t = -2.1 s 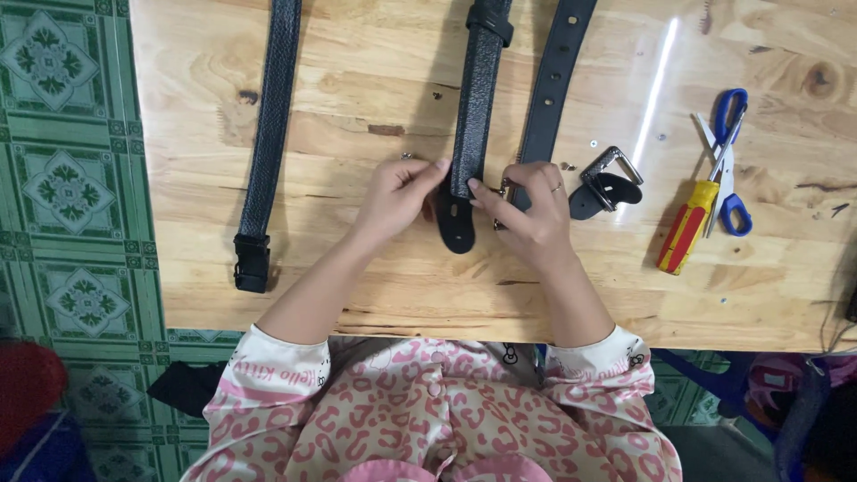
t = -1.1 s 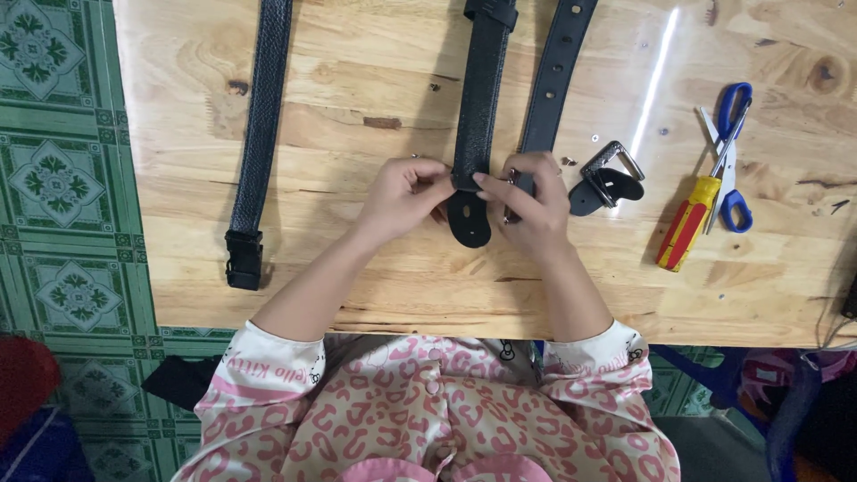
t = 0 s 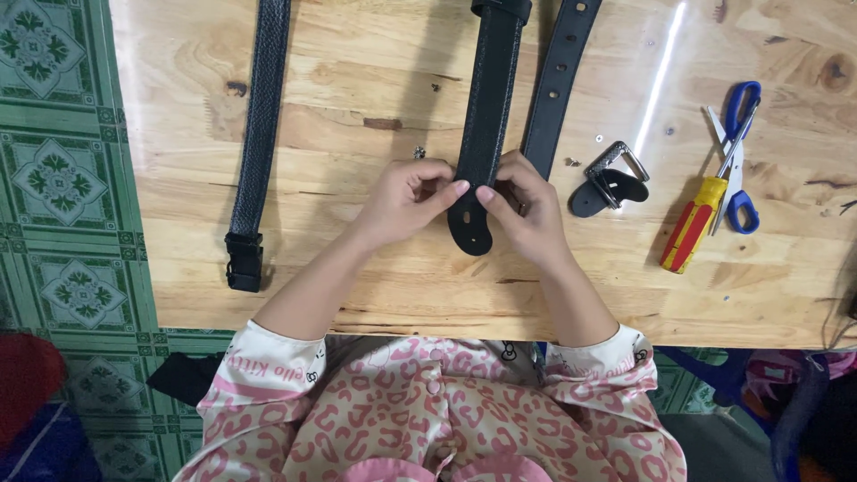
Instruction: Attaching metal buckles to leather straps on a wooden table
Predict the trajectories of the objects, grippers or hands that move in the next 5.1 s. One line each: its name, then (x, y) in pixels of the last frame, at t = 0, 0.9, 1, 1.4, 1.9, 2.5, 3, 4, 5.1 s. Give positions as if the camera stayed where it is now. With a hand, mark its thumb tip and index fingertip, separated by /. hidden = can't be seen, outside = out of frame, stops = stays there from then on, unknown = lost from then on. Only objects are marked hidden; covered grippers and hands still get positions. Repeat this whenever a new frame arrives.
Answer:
black leather strap with rounded slotted tab: (485, 127) (467, 126) (466, 126) (466, 126) (466, 126) (466, 126) (466, 126) (466, 134) (462, 126)
rectangular metal buckle: (517, 199) (539, 208) (535, 209) (499, 244) (468, 215) (464, 192) (463, 214) (458, 215) (459, 191)
left hand: (464, 184)/(455, 193) (480, 212)/(460, 195) (488, 232)/(497, 225) (484, 262)/(485, 256) (458, 227)/(444, 221) (443, 190)/(448, 172) (454, 223)/(453, 200) (428, 210)/(429, 209) (440, 221)/(445, 218)
right hand: (481, 185)/(487, 192) (551, 159)/(526, 170) (545, 163)/(510, 164) (532, 200)/(473, 194) (477, 226)/(464, 225) (468, 207)/(467, 209) (459, 230)/(460, 220) (468, 246)/(471, 233) (480, 210)/(486, 194)

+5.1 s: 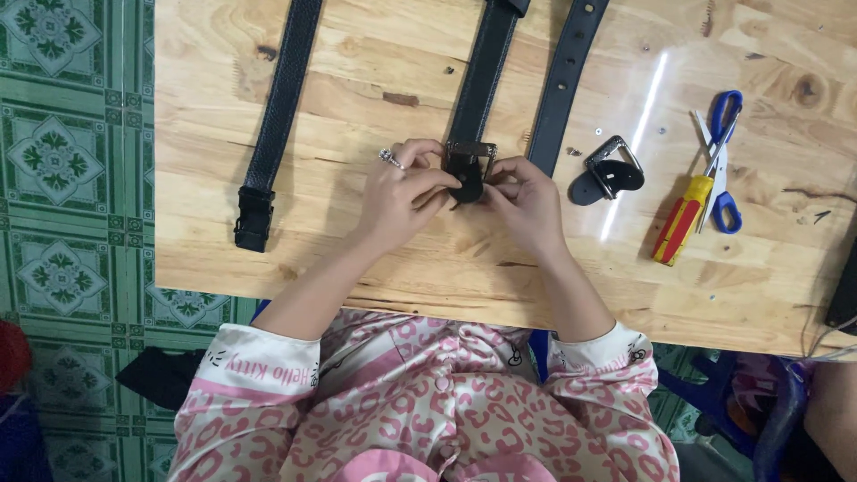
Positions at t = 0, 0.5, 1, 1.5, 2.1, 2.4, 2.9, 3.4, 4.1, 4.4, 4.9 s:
rectangular metal buckle: (467, 166) (474, 160) (482, 149) (469, 164) (460, 169) (466, 166) (471, 166) (479, 181) (469, 195) stops
left hand: (449, 191)/(454, 186) (445, 198)/(452, 201) (451, 200)/(451, 190) (440, 165)/(435, 163) (441, 144)/(440, 152) (450, 141)/(452, 148) (452, 190)/(458, 187) (472, 219)/(470, 207) (453, 190)/(439, 163) (461, 208)/(453, 164) (461, 218)/(454, 160)
right hand: (484, 190)/(491, 175) (486, 180)/(493, 170) (488, 190)/(499, 169) (469, 189)/(480, 175) (467, 193)/(475, 183) (471, 192)/(482, 186) (486, 180)/(490, 171) (502, 172)/(503, 166) (492, 185)/(493, 185) (495, 189)/(495, 188) (478, 184)/(488, 166)

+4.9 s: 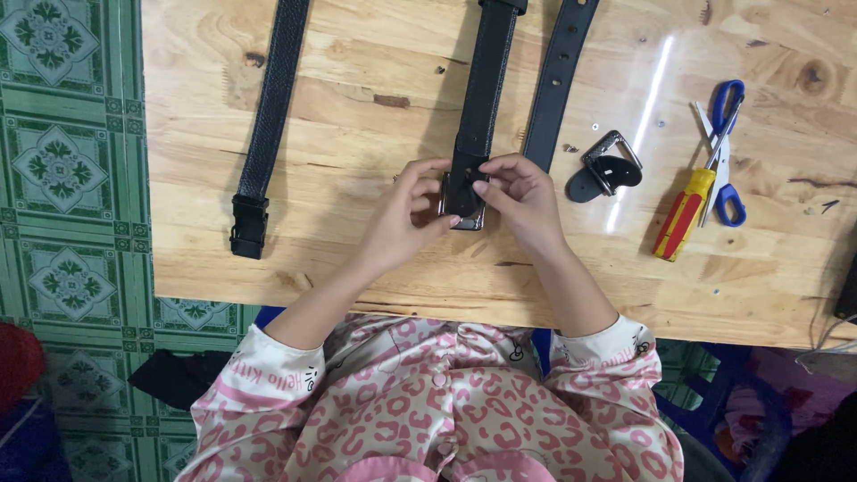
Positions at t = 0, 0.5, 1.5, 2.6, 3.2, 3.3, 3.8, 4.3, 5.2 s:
left hand: (456, 221)/(447, 162) (461, 223)/(456, 157) (459, 214)/(462, 157) (454, 190)/(460, 188) (463, 206)/(471, 206) (460, 206)/(469, 204) (463, 199)/(469, 201) (457, 201)/(465, 199) (458, 200)/(457, 166)
right hand: (474, 185)/(483, 167) (485, 179)/(479, 169) (487, 176)/(481, 172) (495, 186)/(482, 159) (494, 176)/(498, 142) (495, 172)/(499, 141) (492, 183)/(493, 151) (491, 185)/(489, 160) (479, 198)/(475, 172)

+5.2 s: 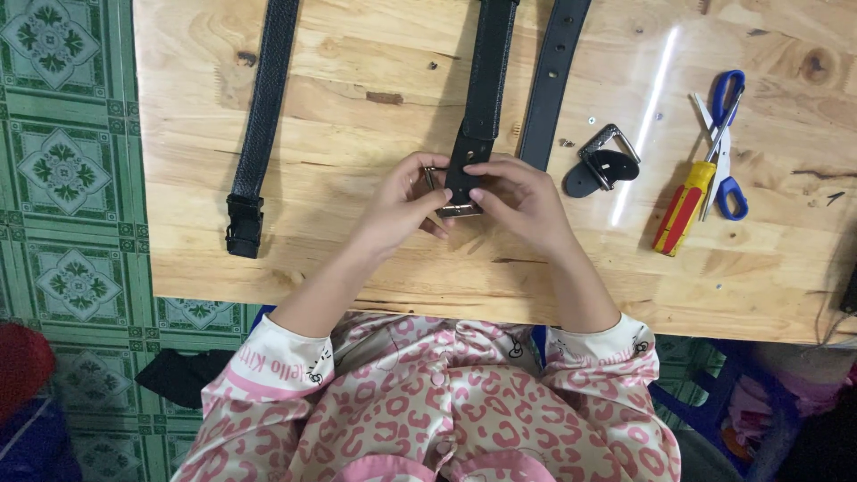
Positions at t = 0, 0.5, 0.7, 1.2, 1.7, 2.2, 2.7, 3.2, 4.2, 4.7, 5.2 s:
rectangular metal buckle: (453, 190) (469, 198) (474, 191) (494, 196) (498, 203) (504, 212) (492, 203) (495, 174) (497, 158) (496, 163) (480, 159)
left hand: (451, 197)/(450, 163) (457, 199)/(459, 160) (455, 184)/(464, 146) (465, 217)/(460, 140) (459, 153)/(463, 130) (463, 176)/(463, 160) (475, 183)/(477, 166) (471, 181)/(472, 166) (481, 184)/(467, 178) (485, 191)/(473, 173) (481, 177)/(491, 151)
right hand: (472, 195)/(468, 169) (489, 181)/(476, 168) (500, 178)/(482, 173) (487, 178)/(489, 179) (486, 171)/(485, 178) (479, 186)/(475, 154) (491, 176)/(514, 112) (512, 160)/(507, 125) (496, 172)/(512, 116) (497, 160)/(506, 135) (503, 162)/(489, 157)

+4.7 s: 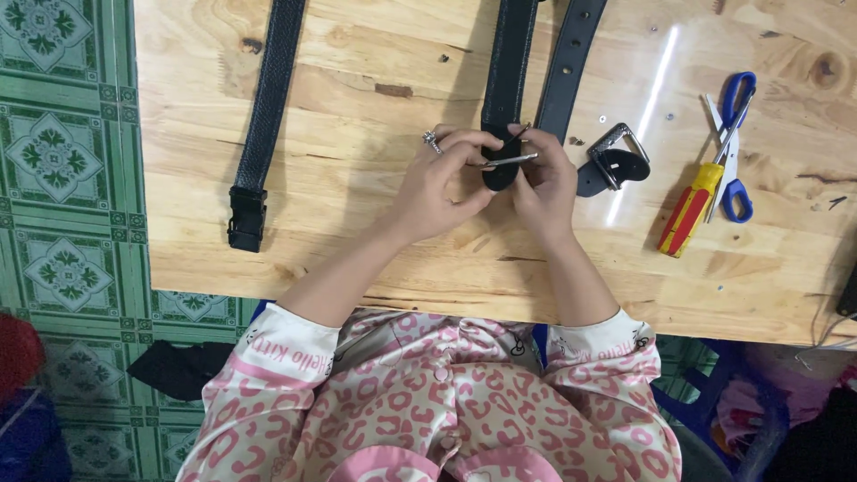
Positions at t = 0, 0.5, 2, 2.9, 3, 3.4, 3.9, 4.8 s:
rectangular metal buckle: (509, 159) (494, 155) (480, 153) (492, 178) (492, 185) (481, 185) (509, 155) (471, 184)
left hand: (498, 188)/(487, 169) (497, 174)/(508, 148) (484, 155)/(487, 154) (492, 180)/(487, 169) (492, 184)/(485, 179) (486, 202)/(479, 183) (492, 183)/(485, 153) (475, 126)/(474, 132)
right hand: (508, 157)/(520, 132) (515, 159)/(502, 154) (505, 158)/(504, 169) (481, 181)/(490, 174) (475, 193)/(492, 182) (482, 191)/(484, 172) (511, 160)/(509, 160) (492, 200)/(469, 195)

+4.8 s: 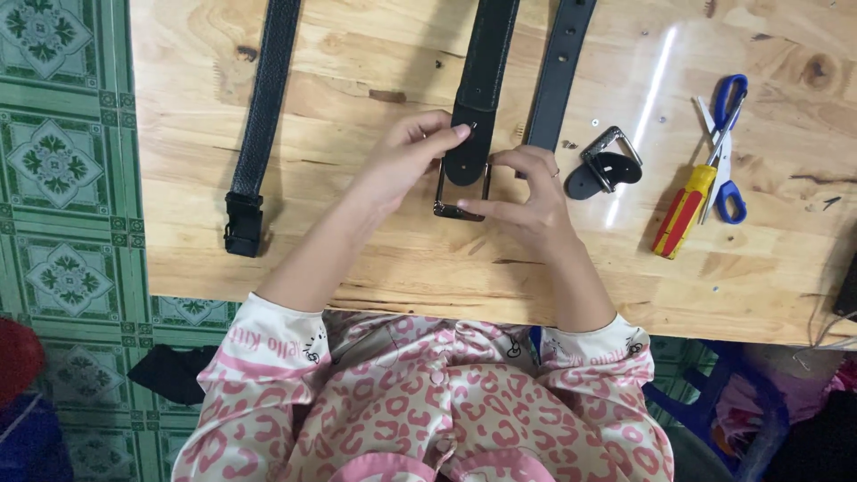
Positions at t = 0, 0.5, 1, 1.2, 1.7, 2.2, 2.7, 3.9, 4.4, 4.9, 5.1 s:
black leather strap with rounded slotted tab: (477, 94) (459, 83) (470, 94) (485, 105) (490, 108) (490, 108) (490, 104) (491, 103) (492, 104) (497, 104) (500, 103)
rectangular metal buckle: (462, 189) (473, 198) (546, 139) (565, 136) (553, 140) (544, 155) (516, 187) (528, 165) (501, 177) (493, 183) (490, 186)
left hand: (466, 132)/(465, 137) (451, 116)/(457, 115) (459, 145)/(453, 113) (470, 172)/(461, 108) (474, 185)/(474, 118) (473, 184)/(475, 118) (480, 182)/(500, 158) (481, 185)/(487, 117) (482, 185)/(486, 116) (478, 178)/(483, 117) (480, 178)/(487, 122)
right hand: (483, 204)/(460, 200) (482, 216)/(477, 210) (584, 164)/(554, 185) (591, 155)/(561, 183) (570, 166)/(534, 174) (537, 191)/(514, 175) (474, 215)/(476, 197) (511, 146)/(527, 148) (492, 151)/(493, 145) (489, 185)/(485, 162) (491, 202)/(485, 161)

